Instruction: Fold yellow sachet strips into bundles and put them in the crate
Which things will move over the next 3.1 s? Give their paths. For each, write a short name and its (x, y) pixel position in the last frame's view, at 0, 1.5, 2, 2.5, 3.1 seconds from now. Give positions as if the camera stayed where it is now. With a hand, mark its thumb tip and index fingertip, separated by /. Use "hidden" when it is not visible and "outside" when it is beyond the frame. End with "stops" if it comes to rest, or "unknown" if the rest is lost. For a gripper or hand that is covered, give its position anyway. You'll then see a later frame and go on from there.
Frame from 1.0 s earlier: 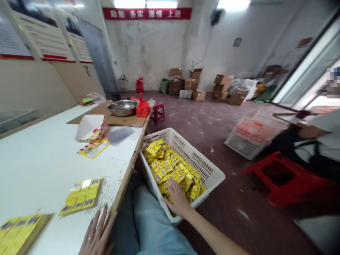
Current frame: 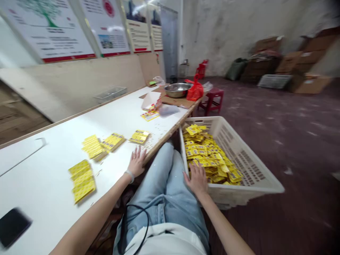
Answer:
yellow patterned creased strip: (82, 181) hidden (129, 155) (125, 156) (124, 161)
right hand: (185, 172)/(189, 164) (186, 171)/(188, 166) (165, 153)/(165, 147) (125, 148)/(121, 145) (121, 151)/(122, 152)

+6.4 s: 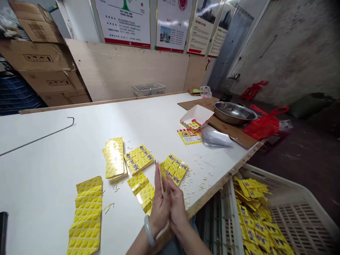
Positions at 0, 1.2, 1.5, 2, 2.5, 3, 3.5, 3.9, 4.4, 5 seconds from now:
yellow patterned creased strip: (143, 191) (143, 191) (143, 191) (143, 191) (151, 199) (163, 205) (164, 204) (164, 205) (162, 204) (158, 199)
yellow printed card with white back: (161, 181) (176, 189) (176, 184) (183, 185) (182, 186) (158, 179) (157, 179) (157, 179) (159, 183) (160, 184)
left hand: (162, 185)/(154, 167) (178, 187)/(175, 174) (173, 190)/(165, 174) (178, 193)/(176, 178) (148, 189)/(145, 185) (157, 185)/(158, 187) (156, 186)/(158, 187) (155, 186)/(157, 188) (153, 186)/(156, 185) (157, 197)/(156, 196)
right hand: (166, 180)/(162, 174) (185, 188)/(179, 177) (177, 184)/(175, 186) (181, 189)/(180, 186) (187, 186)/(184, 190) (160, 180)/(160, 180) (158, 180)/(158, 175) (157, 181)/(155, 174) (155, 182)/(153, 176) (154, 181)/(151, 174)

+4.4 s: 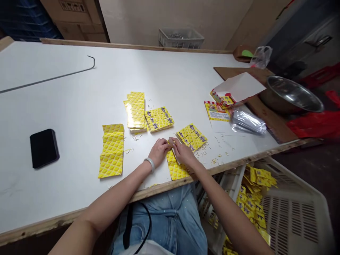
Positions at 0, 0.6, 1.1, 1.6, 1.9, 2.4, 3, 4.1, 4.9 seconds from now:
yellow patterned creased strip: (175, 163) (171, 158) (169, 159) (169, 157) (170, 156) (173, 156) (173, 157) (174, 156) (175, 154)
left hand: (170, 147)/(172, 147) (172, 156)/(171, 156) (171, 155)/(171, 155) (172, 155)/(173, 153) (171, 156)/(173, 155) (171, 158)/(173, 151) (170, 157)/(176, 154) (170, 157)/(174, 158) (168, 153)/(173, 146)
right hand: (172, 145)/(170, 139) (171, 143)/(169, 137) (171, 146)/(171, 135) (174, 159)/(184, 146) (178, 161)/(178, 165) (179, 160)/(179, 166) (178, 161)/(176, 162) (179, 167)/(173, 163) (179, 166)/(175, 160)

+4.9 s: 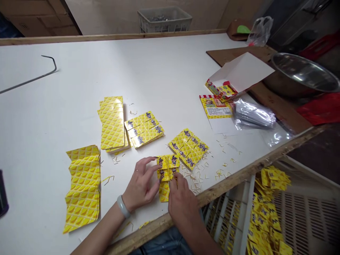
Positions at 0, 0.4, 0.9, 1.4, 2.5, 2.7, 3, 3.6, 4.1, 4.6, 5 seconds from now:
yellow patterned creased strip: (166, 181) (169, 182) (169, 184) (169, 184) (169, 184) (169, 185) (170, 185) (169, 187) (189, 197) (198, 210) (195, 210)
yellow printed card with white back: (168, 169) (170, 175) (170, 177) (169, 177) (170, 178) (169, 180) (171, 182) (170, 183) (190, 195) (198, 210) (195, 210)
left hand: (158, 179)/(163, 167) (164, 172)/(168, 167) (167, 172)/(168, 172) (165, 184)/(168, 180) (165, 187)/(168, 183) (165, 188)/(168, 184) (166, 189)/(170, 181) (167, 189)/(169, 186) (181, 203)/(181, 194) (185, 202)/(176, 175) (187, 205)/(183, 185)
right hand: (175, 190)/(170, 181) (176, 176)/(172, 166) (174, 174)/(171, 166) (176, 180)/(174, 169) (175, 188)/(173, 178) (174, 189)/(169, 181) (173, 190)/(171, 183) (176, 191)/(168, 183) (204, 214)/(201, 190) (222, 204)/(221, 186) (216, 211)/(211, 196)

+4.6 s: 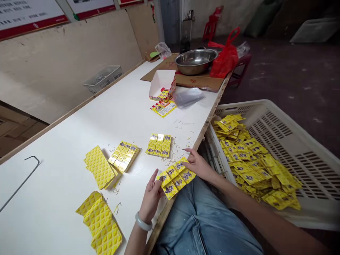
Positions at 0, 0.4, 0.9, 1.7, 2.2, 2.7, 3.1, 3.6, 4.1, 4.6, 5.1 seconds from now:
yellow patterned creased strip: (176, 178) (175, 180) (176, 179) (262, 159) hidden hidden hidden hidden hidden hidden hidden
yellow printed card with white back: (176, 178) (175, 180) (176, 179) (262, 159) hidden hidden hidden hidden hidden hidden hidden
yellow patterned creased strip: (100, 224) (100, 224) (100, 224) (100, 224) (100, 224) (100, 224) (100, 224) (97, 227) (120, 206) (148, 190) (148, 189)
left hand: (162, 178)/(158, 168) (166, 180)/(165, 171) (170, 180)/(164, 170) unknown
right hand: (183, 163)/(182, 154) (185, 170)/(180, 164) (186, 165)/(182, 163) (276, 147)/(276, 149) (253, 139)/(254, 138) (162, 147)/(159, 137) (159, 148)/(155, 144) (159, 148)/(155, 144) (160, 146)/(157, 138) (148, 175)/(144, 173) (145, 173)/(144, 174)

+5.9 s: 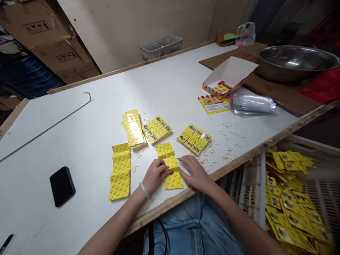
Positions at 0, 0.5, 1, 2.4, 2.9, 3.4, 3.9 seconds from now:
yellow printed card with white back: (194, 139) (194, 139) (194, 139) (178, 145) (173, 150) (185, 152) (185, 152)
left hand: (171, 172)/(170, 169) (170, 171)/(168, 175) (170, 171)/(167, 173) (179, 149)/(170, 135) (172, 152)/(162, 139) (181, 153)/(177, 145) (181, 155)/(174, 146)
right hand: (182, 167)/(179, 161) (174, 171)/(172, 170) (173, 162)/(174, 166) (183, 151)/(181, 138) (180, 155)/(177, 147) (187, 159)/(199, 143) (189, 162)/(194, 148)

